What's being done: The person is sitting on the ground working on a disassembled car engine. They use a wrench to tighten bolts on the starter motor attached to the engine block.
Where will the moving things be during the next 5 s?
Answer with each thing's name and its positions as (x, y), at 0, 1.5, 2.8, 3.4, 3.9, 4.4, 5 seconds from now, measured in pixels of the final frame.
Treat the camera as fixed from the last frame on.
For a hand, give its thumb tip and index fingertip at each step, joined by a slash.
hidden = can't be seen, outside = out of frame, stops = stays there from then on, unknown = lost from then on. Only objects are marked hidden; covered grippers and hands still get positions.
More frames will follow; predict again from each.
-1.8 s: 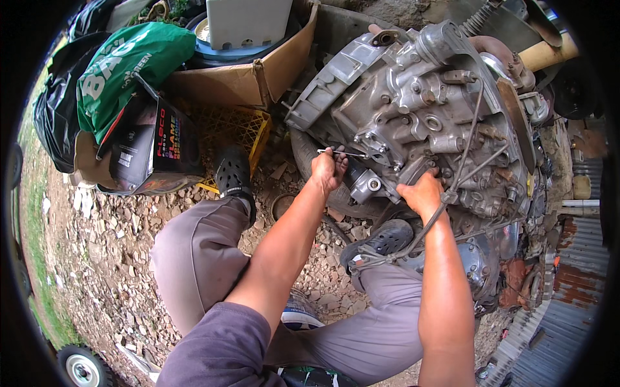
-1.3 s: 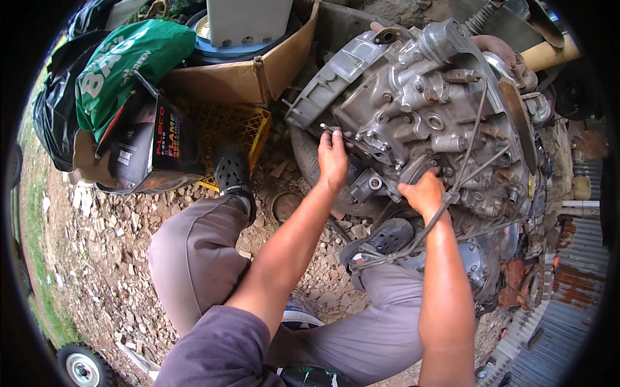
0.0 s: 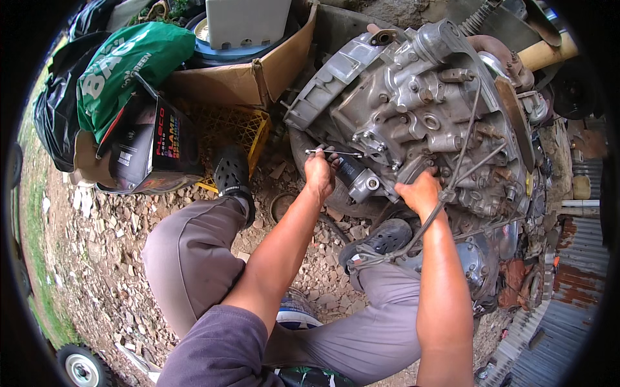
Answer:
silver combination wrench: (335, 152) (375, 185) (343, 140) (375, 186) (332, 151) (341, 152) (347, 144)
left hand: (317, 149)/(323, 146) (374, 196)/(380, 186) (333, 133)/(338, 132) (371, 203)/(382, 193) (317, 147)/(321, 142) (328, 147)/(334, 144) (342, 141)/(346, 139)

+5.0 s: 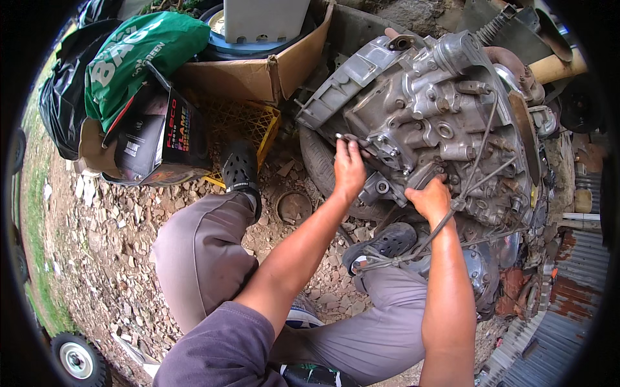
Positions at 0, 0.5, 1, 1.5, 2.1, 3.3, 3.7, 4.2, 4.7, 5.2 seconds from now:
silver combination wrench: (358, 145) (377, 181) (346, 154) (355, 148) (394, 186) (352, 151) (352, 150) (347, 154) (368, 158) (380, 181)
left hand: (354, 142)/(357, 141) (374, 190)/(378, 180) (331, 151)/(337, 147) (344, 141)/(350, 140) (387, 196)/(398, 185) (340, 145)/(346, 143) (342, 146)/(348, 144) (342, 149)/(350, 149) (371, 160)/(371, 153) (374, 187)/(379, 178)

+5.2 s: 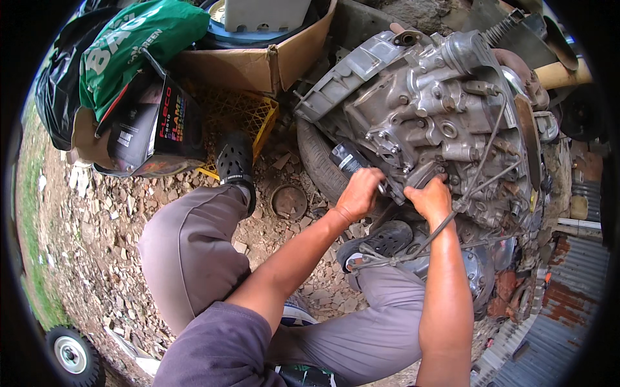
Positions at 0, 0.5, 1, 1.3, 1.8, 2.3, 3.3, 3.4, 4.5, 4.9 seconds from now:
silver combination wrench: (380, 178) (350, 152) (352, 142) (356, 147) (379, 189) (346, 148) (354, 140) (353, 143) (355, 153) (359, 134)
left hand: (373, 184)/(379, 175) (339, 148)/(346, 146) (345, 137)/(351, 137) (362, 148)/(361, 144) (377, 203)/(384, 192) (336, 140)/(342, 142) (354, 135)/(355, 137) (355, 137)/(354, 138) (347, 148)/(354, 151) (356, 131)/(356, 133)

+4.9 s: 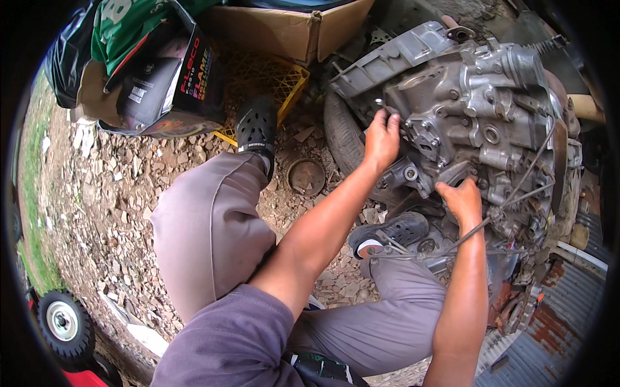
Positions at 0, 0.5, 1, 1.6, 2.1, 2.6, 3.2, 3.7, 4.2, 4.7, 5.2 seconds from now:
silver combination wrench: (395, 119) (377, 119) (392, 120) (387, 113) (424, 107) (435, 159) (392, 112) (427, 126) (416, 142) (387, 117) (404, 135)
left hand: (393, 116)/(391, 118) (372, 110)/(377, 115) (386, 110)/(386, 113) (387, 107)/(384, 105) (432, 116)/(426, 110) (424, 165)/(441, 163) (396, 108)/(395, 107) (432, 137)/(434, 131) (423, 151)/(431, 143) (395, 123)/(396, 126) (421, 141)/(413, 146)
right hand: (442, 184)/(464, 181) (439, 184)/(459, 184) (430, 183)/(467, 178) (438, 183)/(454, 177) (437, 180)/(449, 175) (436, 181)/(451, 177) (436, 185)/(452, 180) (437, 183)/(452, 179) (433, 182)/(462, 178) stops

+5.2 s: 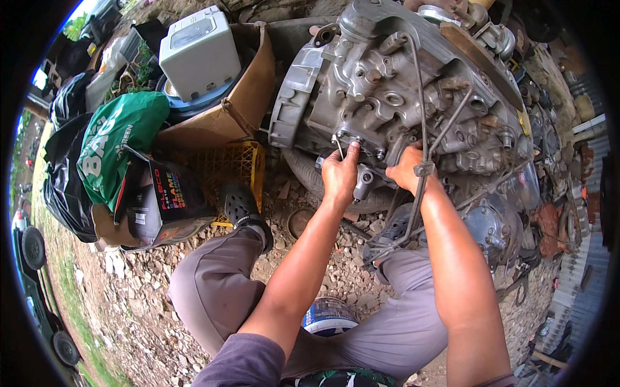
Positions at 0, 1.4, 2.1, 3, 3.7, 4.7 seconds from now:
silver combination wrench: (340, 150) (338, 148) (343, 150) (343, 150) (309, 134) (320, 129)
left hand: (355, 146)/(354, 153) (354, 143)/(350, 148) (358, 144)/(362, 150) (360, 144)/(362, 152) (298, 130)/(305, 123) (311, 125)/(316, 120)

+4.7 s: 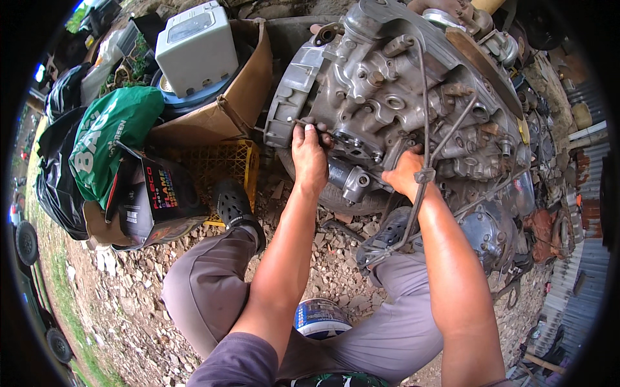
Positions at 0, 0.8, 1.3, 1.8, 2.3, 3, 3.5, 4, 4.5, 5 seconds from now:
silver combination wrench: (319, 130) (356, 123) (327, 151) (350, 181) (309, 139) (316, 134) (366, 140) (356, 182) (306, 135) (313, 125)
left hand: (310, 125)/(315, 121) (364, 134)/(360, 128) (339, 152)/(329, 142) (357, 184)/(355, 180) (306, 135)/(304, 131) (314, 128)/(313, 124) (367, 148)/(367, 139) (367, 177)/(362, 171) (310, 130)/(307, 125) (316, 121)/(312, 119)
right hand: (387, 175)/(421, 149) (388, 174)/(414, 151) (388, 178)/(411, 158) (391, 174)/(402, 164) (389, 173)/(407, 160) (388, 171)/(406, 157) (391, 171)/(404, 157) stops

